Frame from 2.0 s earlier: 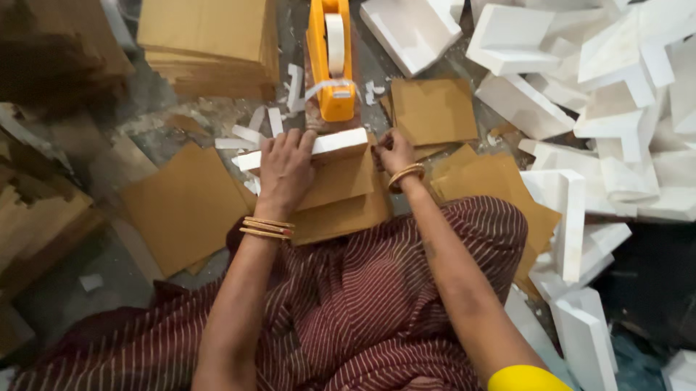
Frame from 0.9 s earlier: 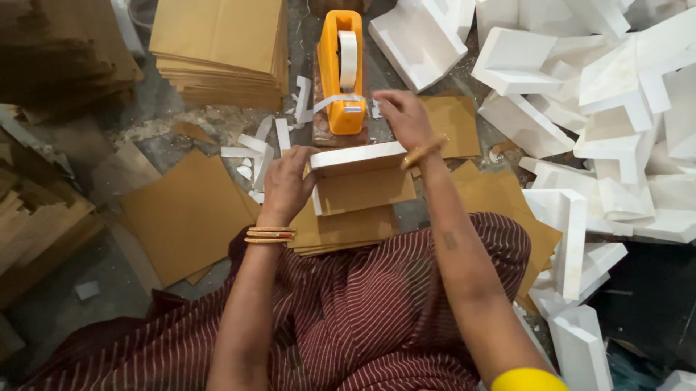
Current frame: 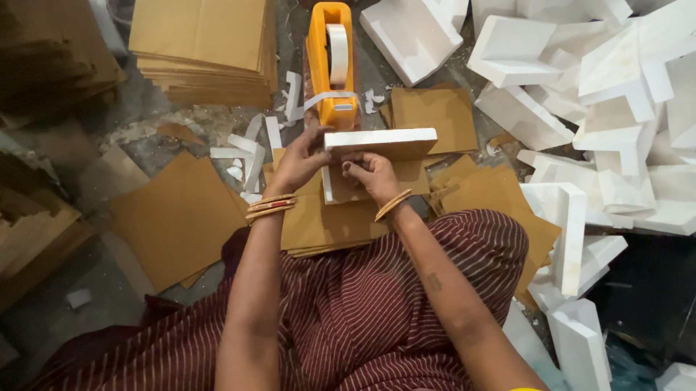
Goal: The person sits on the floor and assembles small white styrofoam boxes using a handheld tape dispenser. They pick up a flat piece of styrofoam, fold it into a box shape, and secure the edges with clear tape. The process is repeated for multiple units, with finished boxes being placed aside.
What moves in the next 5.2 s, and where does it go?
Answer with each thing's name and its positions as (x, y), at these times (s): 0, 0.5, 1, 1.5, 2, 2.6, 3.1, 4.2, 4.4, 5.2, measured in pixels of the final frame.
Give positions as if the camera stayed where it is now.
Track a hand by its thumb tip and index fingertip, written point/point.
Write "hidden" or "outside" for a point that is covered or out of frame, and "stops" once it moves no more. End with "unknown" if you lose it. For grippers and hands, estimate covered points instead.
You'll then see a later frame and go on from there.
cardboard-lined styrofoam corner piece: (381, 161) (380, 159) (374, 167) (385, 194) (378, 193) (366, 174) (319, 180) (320, 175) (322, 175) (322, 181)
left hand: (333, 156)/(333, 129) (344, 156)/(331, 131) (334, 164)/(328, 134) (339, 183)/(340, 166) (340, 188)/(333, 164) (348, 182)/(331, 157) (318, 171)/(322, 148) (321, 169)/(322, 143) (322, 167)/(324, 145) (324, 164)/(328, 146)
right hand: (348, 166)/(345, 161) (347, 175)/(351, 165) (343, 127)/(351, 131) (358, 163)/(361, 163) (360, 200)/(364, 163) (390, 180)/(390, 169) (374, 178)/(383, 153) (350, 173)/(349, 175) (351, 164)/(357, 165) (347, 135)/(343, 140)

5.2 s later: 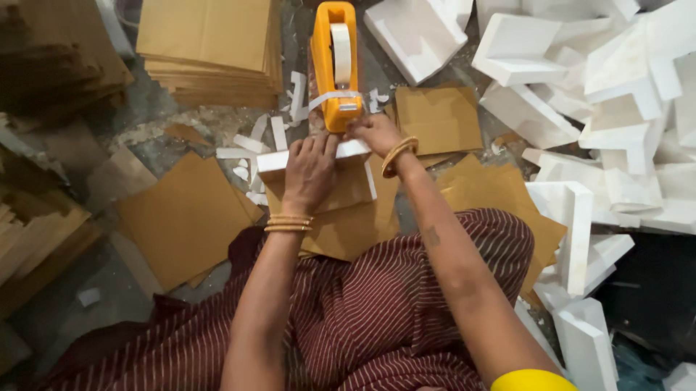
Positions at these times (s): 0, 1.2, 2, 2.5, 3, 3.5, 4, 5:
cardboard-lined styrofoam corner piece: (328, 174) (358, 174) (372, 161) (384, 156) (382, 159) (378, 167) (384, 200) (352, 181)
left hand: (331, 156)/(336, 139) (304, 167)/(314, 145) (323, 156)/(329, 134) (339, 160)/(344, 131) (348, 160)/(342, 137) (333, 161)/(331, 133) (348, 191)/(344, 167) (344, 180)/(359, 140)
right hand: (354, 128)/(350, 133) (405, 168)/(404, 145) (358, 156)/(356, 160) (353, 169)/(349, 166) (372, 159)/(374, 158) (351, 127)/(357, 128) (364, 167)/(369, 158) (352, 200)/(348, 180)

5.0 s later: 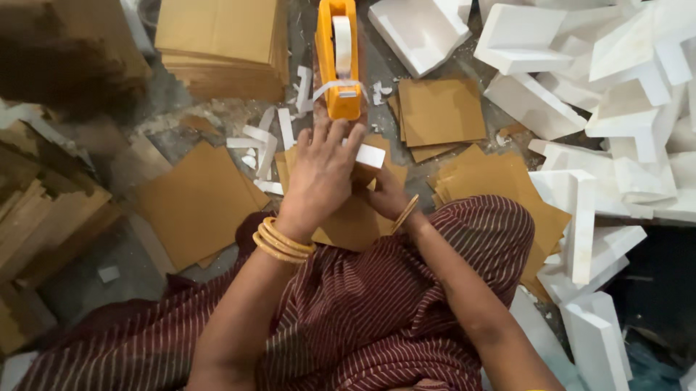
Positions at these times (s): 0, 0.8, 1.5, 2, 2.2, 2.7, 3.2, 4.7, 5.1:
cardboard-lined styrofoam corner piece: (353, 168) (328, 175) (473, 117) hidden hidden hidden hidden hidden hidden
white styrofoam corner piece: (419, 32) (419, 32) (419, 32) (419, 32) (419, 32) (419, 32) (452, 31) (348, 206) (348, 181)
left hand: (344, 166)/(357, 125) (299, 166)/(287, 146) (318, 187)/(303, 165) (319, 191)/(311, 166) (320, 188)/(309, 165) (329, 193)/(313, 146) (329, 195)/(314, 134) (341, 198)/(328, 172) (324, 171)/(321, 149)
right hand: (356, 189)/(351, 169) (367, 172)/(377, 135) (500, 140)/(520, 132) (210, 276)/(200, 252) (228, 175)/(231, 169) (445, 43)/(474, 7) (475, 47)/(496, 32) (391, 194)/(381, 160) (379, 164)/(378, 135)

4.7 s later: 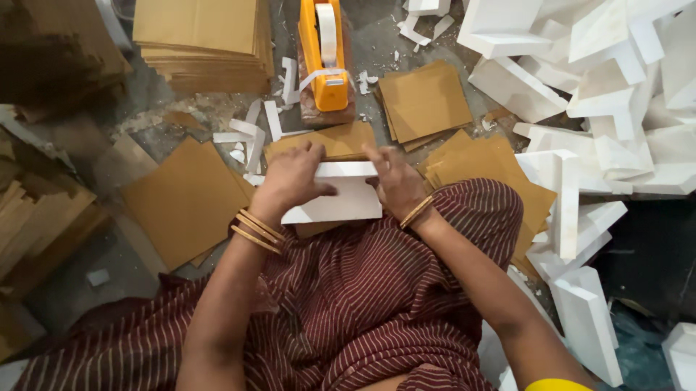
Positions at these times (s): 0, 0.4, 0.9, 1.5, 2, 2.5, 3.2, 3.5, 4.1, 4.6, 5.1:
white styrofoam corner piece: (337, 192) (335, 168) (338, 167) (339, 167) (340, 165) (340, 161) (331, 154) (324, 155) (332, 153) (323, 153) (326, 150)
small brown cardboard sheet: (426, 102) (426, 102) (426, 102) (421, 105) (430, 93) (450, 96) (323, 186) (325, 185) (339, 182) (328, 179) (329, 176)
large brown cardboard sheet: (326, 147) (326, 147) (326, 147) (326, 147) (326, 147) (326, 147) (326, 147) (326, 147) (326, 147) (337, 205) (336, 201)
left hand: (330, 186)/(317, 160) (313, 159)/(309, 138) (321, 158)/(308, 136) (324, 163)/(309, 144) (325, 160)/(310, 141) (325, 157)/(311, 141) (323, 152)/(311, 150) (312, 168)/(307, 144) (310, 165)/(314, 145) (301, 171)/(283, 150) (308, 166)/(284, 150)
right hand: (380, 180)/(368, 146) (367, 152)/(364, 123) (430, 97)/(439, 79) (424, 118)/(434, 75) (433, 100)/(429, 64) (478, 99)/(476, 91) (336, 164)/(332, 155) (335, 162)/(330, 135) (345, 164)/(363, 119) (346, 154)/(366, 129) (343, 164)/(374, 119)

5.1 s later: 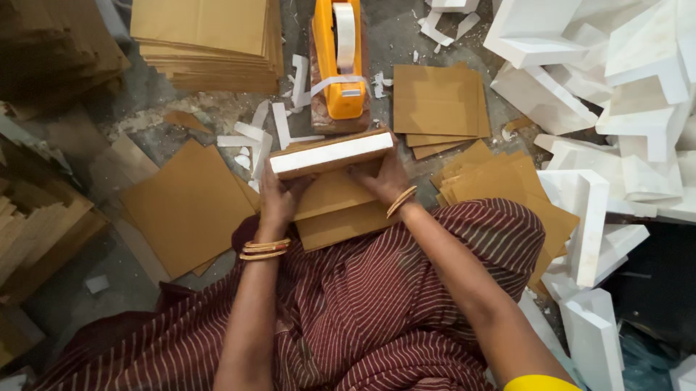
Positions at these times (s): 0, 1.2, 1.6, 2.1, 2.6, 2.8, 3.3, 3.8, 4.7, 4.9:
white styrofoam corner piece: (333, 159) (323, 152) (322, 152) (323, 151) (327, 147) (328, 146) (332, 148) (326, 150) (335, 166) (364, 154)
small brown cardboard sheet: (335, 187) (331, 179) (332, 178) (335, 175) (335, 176) (336, 175) (338, 175) (336, 176) (339, 191) (359, 180)
left hand: (313, 176)/(288, 158) (309, 159)/(306, 136) (323, 161)/(313, 140) (322, 161)/(314, 141) (327, 155)/(315, 134) (328, 153)/(319, 134) (315, 151)/(323, 131) (313, 153)/(319, 135) (326, 173)/(331, 150) (319, 164)/(319, 140)
right hand: (350, 173)/(384, 127) (341, 162)/(353, 138) (350, 162)/(355, 134) (348, 76)/(347, 81) (364, 156)/(360, 156) (365, 152)/(363, 154) (378, 148)/(375, 135) (352, 114)/(346, 121) (365, 176)/(365, 150) (402, 163)/(399, 141)

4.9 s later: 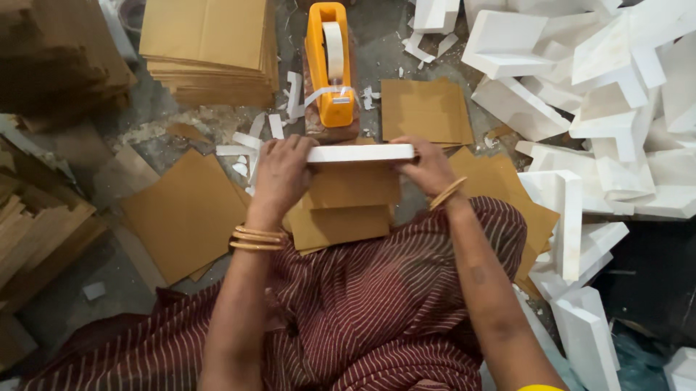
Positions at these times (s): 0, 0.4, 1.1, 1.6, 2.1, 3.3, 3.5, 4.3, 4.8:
white styrofoam corner piece: (357, 160) (361, 155) (374, 143) (375, 147) (370, 149) (375, 180) (368, 166) (319, 168) (318, 162)
small brown cardboard sheet: (353, 185) (361, 181) (377, 167) (381, 168) (365, 178) (378, 207) (372, 195) (326, 193) (325, 187)
left hand: (315, 169)/(315, 146) (314, 167)/(317, 145) (333, 155)/(330, 136) (341, 162)/(333, 142) (341, 170)/(328, 139) (348, 191)/(341, 166) (354, 187)/(327, 156) (308, 175)/(316, 142) (308, 165)/(313, 139)
right hand: (393, 168)/(389, 147) (390, 102)/(382, 90) (345, 171)/(342, 168) (347, 174)/(344, 174) (347, 125)/(353, 117) (357, 181)/(364, 158) (378, 170)/(384, 149) (378, 146)/(375, 136) (341, 102)/(345, 106)

